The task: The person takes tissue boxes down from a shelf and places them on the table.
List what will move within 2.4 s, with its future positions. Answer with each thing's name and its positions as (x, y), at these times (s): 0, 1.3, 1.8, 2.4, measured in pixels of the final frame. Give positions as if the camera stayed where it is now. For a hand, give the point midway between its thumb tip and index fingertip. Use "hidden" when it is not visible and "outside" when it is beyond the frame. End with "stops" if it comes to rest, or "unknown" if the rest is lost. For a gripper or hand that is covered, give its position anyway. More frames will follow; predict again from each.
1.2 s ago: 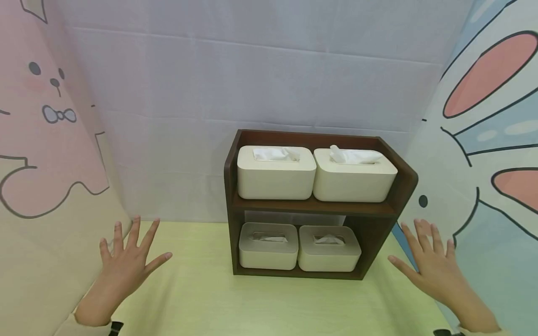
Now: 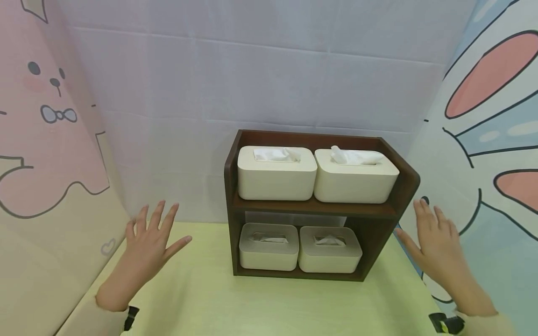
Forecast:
left hand: (182, 222) (229, 178) stops
right hand: (407, 214) (404, 171) stops

